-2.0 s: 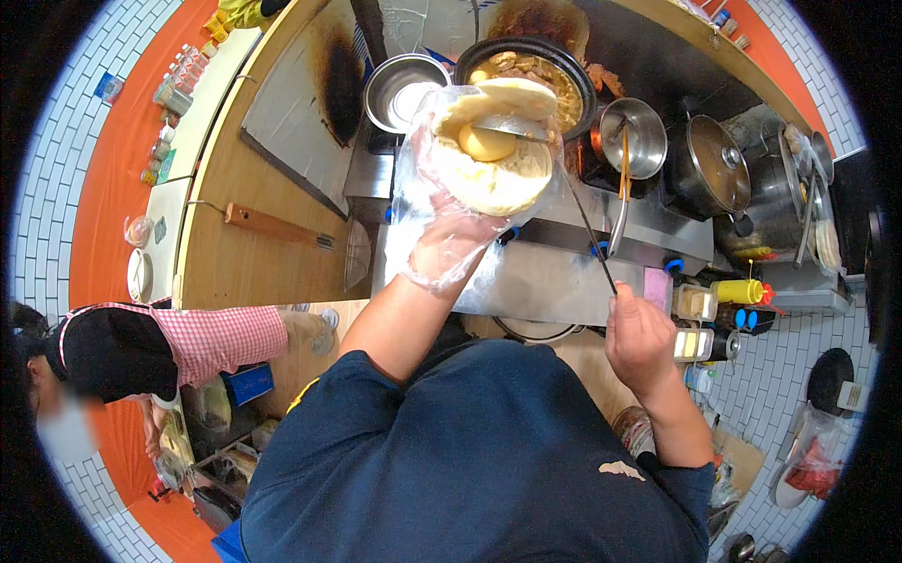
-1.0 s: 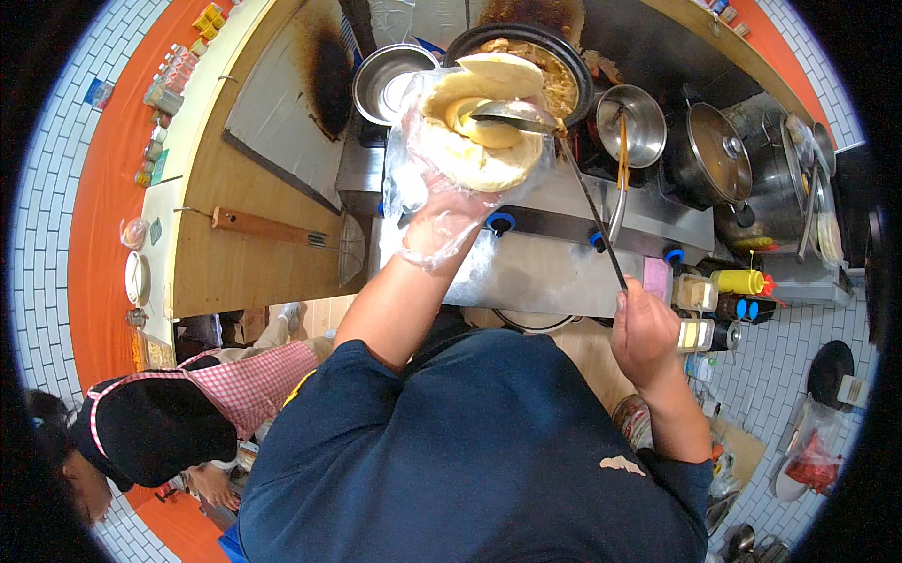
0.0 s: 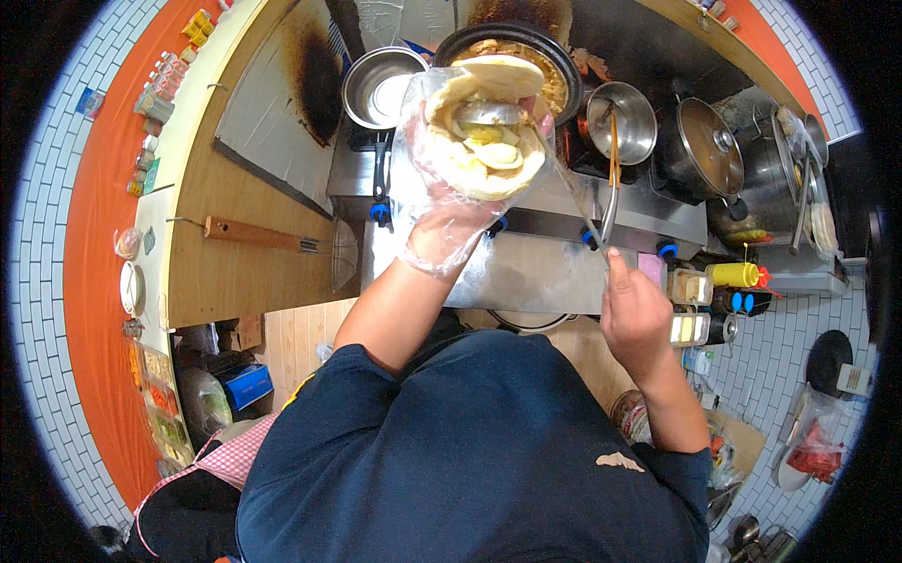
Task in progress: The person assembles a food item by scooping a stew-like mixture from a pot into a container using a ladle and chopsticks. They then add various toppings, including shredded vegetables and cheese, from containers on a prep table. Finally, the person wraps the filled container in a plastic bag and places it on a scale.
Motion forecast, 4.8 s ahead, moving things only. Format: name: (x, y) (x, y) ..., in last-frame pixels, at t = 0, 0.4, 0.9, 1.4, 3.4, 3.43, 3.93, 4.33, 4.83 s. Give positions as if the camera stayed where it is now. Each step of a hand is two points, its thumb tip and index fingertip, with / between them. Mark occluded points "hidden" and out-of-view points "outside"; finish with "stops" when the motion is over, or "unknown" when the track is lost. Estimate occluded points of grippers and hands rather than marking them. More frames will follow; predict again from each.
egg-filled flatbread in a clear plastic bag: (482, 128) (480, 133) (483, 132) (449, 170) (594, 355) (584, 346) (430, 251) (429, 248) (428, 227)
long metal ladle: (557, 166) (554, 173) (570, 161) (575, 70) (553, 106) stops
pair of long wooden chopsticks: (615, 146) (615, 146) (615, 146) (615, 146) (615, 146) (615, 146) (643, 140) (658, 96) (632, 92)
left hand: (414, 99)/(492, 75) (413, 101)/(494, 77) (414, 105)/(482, 79) (392, 132)/(466, 110) (591, 285)/(650, 331) (576, 275)/(640, 317) (376, 224)/(457, 192) (369, 230)/(431, 188) (358, 215)/(425, 174)
right hand: (611, 282)/(612, 246) (613, 283)/(608, 248) (623, 278)/(623, 250) (597, 142)/(594, 136) (590, 397)/(591, 398) (598, 382)/(600, 381) (608, 176)/(604, 161) (657, 93)/(654, 88) (670, 86)/(656, 76)

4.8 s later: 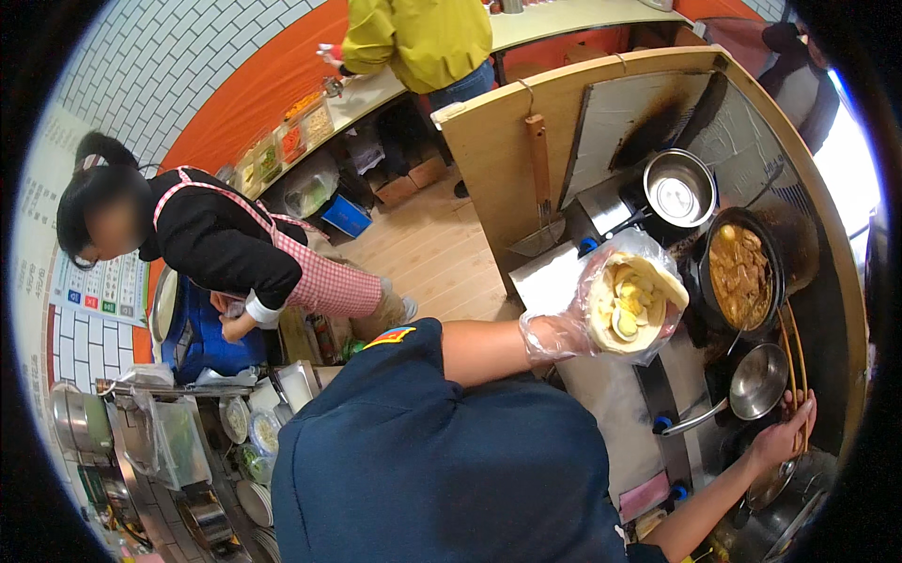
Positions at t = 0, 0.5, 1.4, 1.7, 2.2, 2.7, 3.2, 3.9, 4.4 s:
egg-filled flatbread in a clear plastic bag: (631, 300) (626, 303) (609, 287) (603, 287) (605, 293) (608, 297) (614, 303) (614, 306) (616, 311)
pair of long wooden chopsticks: (796, 377) (789, 348) (749, 257) (797, 273) (789, 273) (808, 314) (793, 343) (791, 334) (790, 351)
left hand: (610, 239)/(667, 272) (607, 246)/(665, 280) (607, 235)/(647, 275) (597, 236)/(644, 277) (599, 239)/(646, 285) (605, 245)/(646, 285) (613, 250)/(654, 293) stops
right hand: (809, 404)/(809, 389) (809, 380)/(809, 366) (755, 247)/(757, 247) (810, 269)/(807, 268) (798, 266)/(794, 269) (819, 312)/(813, 309) (801, 343)/(795, 341) (799, 336)/(795, 332) (796, 349)/(790, 347)

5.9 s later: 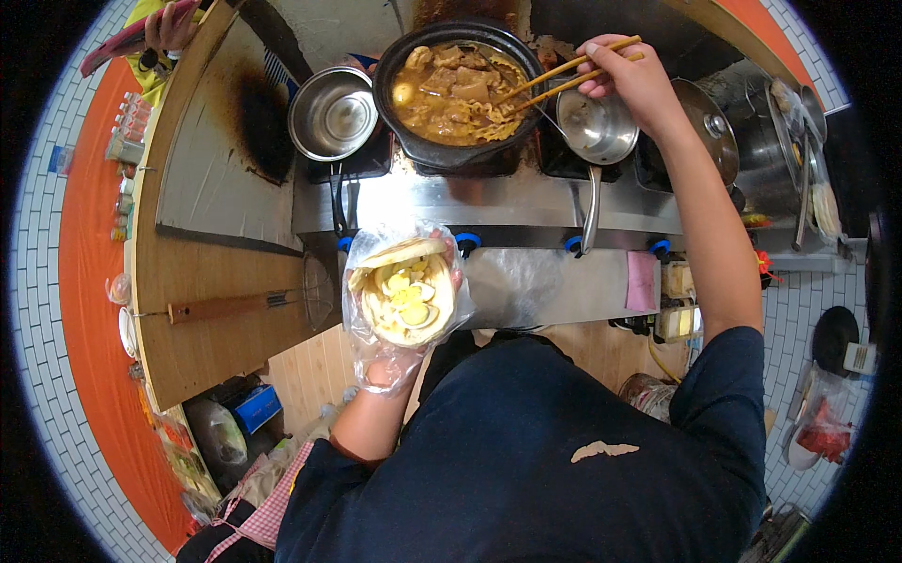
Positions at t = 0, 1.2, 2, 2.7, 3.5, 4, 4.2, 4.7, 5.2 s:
pair of long wooden chopsticks: (567, 75) (530, 73) (526, 75) (517, 81) (517, 73) (533, 64) (538, 73) (502, 96) (480, 143)
right hand: (588, 45)/(576, 53) (528, 56)/(526, 63) (541, 54)/(533, 61) (512, 66)/(513, 77) (541, 52)/(531, 56) (557, 37)/(546, 45) (548, 47)/(544, 55) (497, 78)/(495, 85) (495, 156)/(487, 148)

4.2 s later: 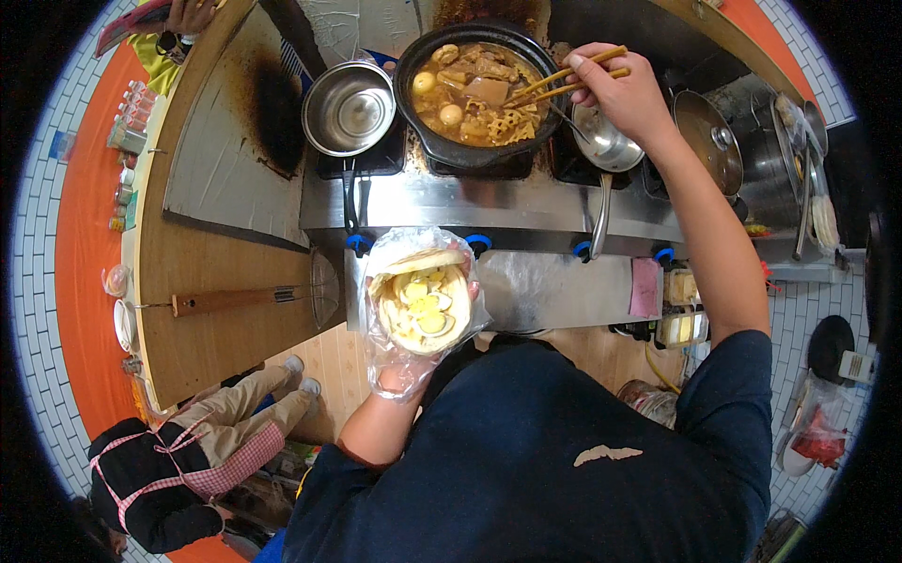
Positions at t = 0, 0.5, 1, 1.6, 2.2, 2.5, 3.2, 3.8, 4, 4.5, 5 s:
pair of long wooden chopsticks: (565, 80) (530, 101) (502, 147) (553, 104) (495, 145) (497, 133) (509, 82) (512, 109) (497, 112) (521, 88) (498, 88)
right hand: (577, 56)/(571, 63) (526, 83)/(522, 90) (517, 161)/(510, 152) (557, 89)/(552, 93) (509, 160)/(500, 151) (520, 156)/(509, 145) (511, 64)/(510, 71) (509, 101)/(504, 96) (489, 100)/(489, 98) (523, 69)/(521, 76) (521, 63)/(516, 70)

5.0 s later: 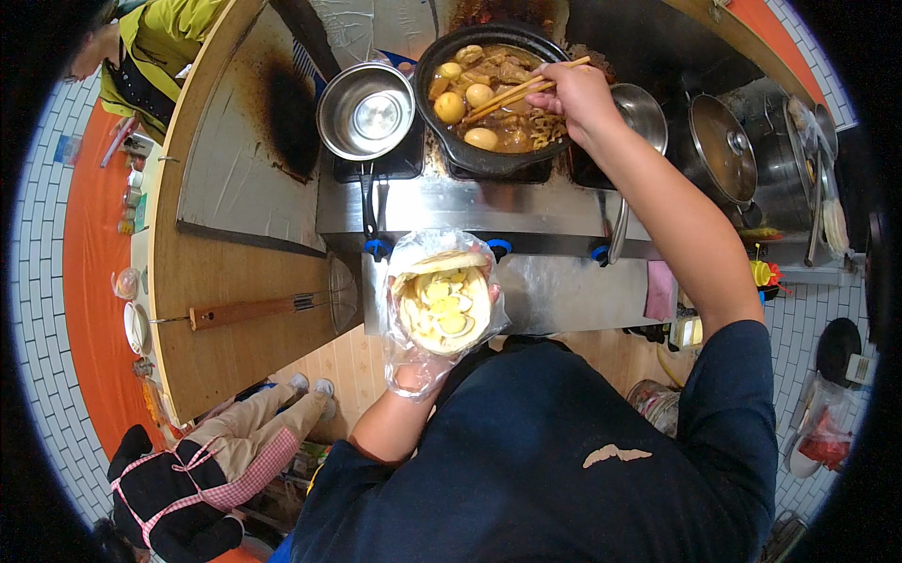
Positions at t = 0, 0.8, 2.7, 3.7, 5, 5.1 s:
long metal ladle: (571, 107) (571, 107) (571, 107) (571, 107) (593, 109) (596, 109)
pair of long wooden chopsticks: (519, 91) (593, 81) (520, 69) (657, 119) hidden hidden
right hand: (541, 67)/(536, 73) (597, 51)/(595, 60) (516, 52)/(516, 60) (688, 121)/(684, 122) (606, 130)/(603, 112) (608, 135)/(606, 116)

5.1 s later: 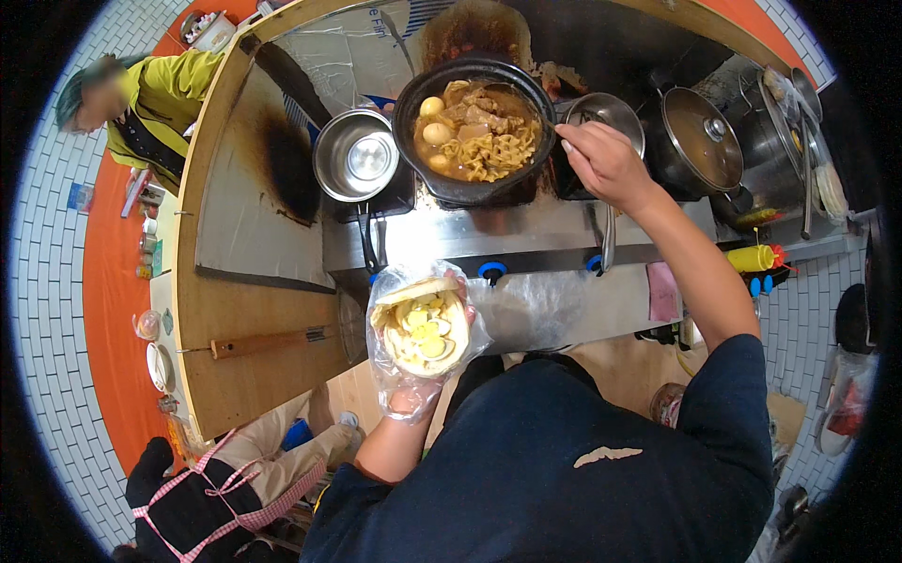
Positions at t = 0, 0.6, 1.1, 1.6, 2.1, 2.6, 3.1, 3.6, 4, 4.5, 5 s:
long metal ladle: (548, 127) (529, 126) (534, 96) (554, 95) (547, 92) (552, 89) (530, 101) (562, 104) (572, 101) (530, 144) (532, 94)
right hand: (568, 149)/(563, 131) (539, 139)/(535, 123) (548, 80)/(544, 79) (583, 55)/(576, 65) (575, 51)/(567, 60) (584, 46)/(576, 55) (541, 66)/(537, 70) (590, 71)/(581, 78) (613, 66)/(600, 73) (568, 196)/(557, 181) (588, 156)/(571, 128)

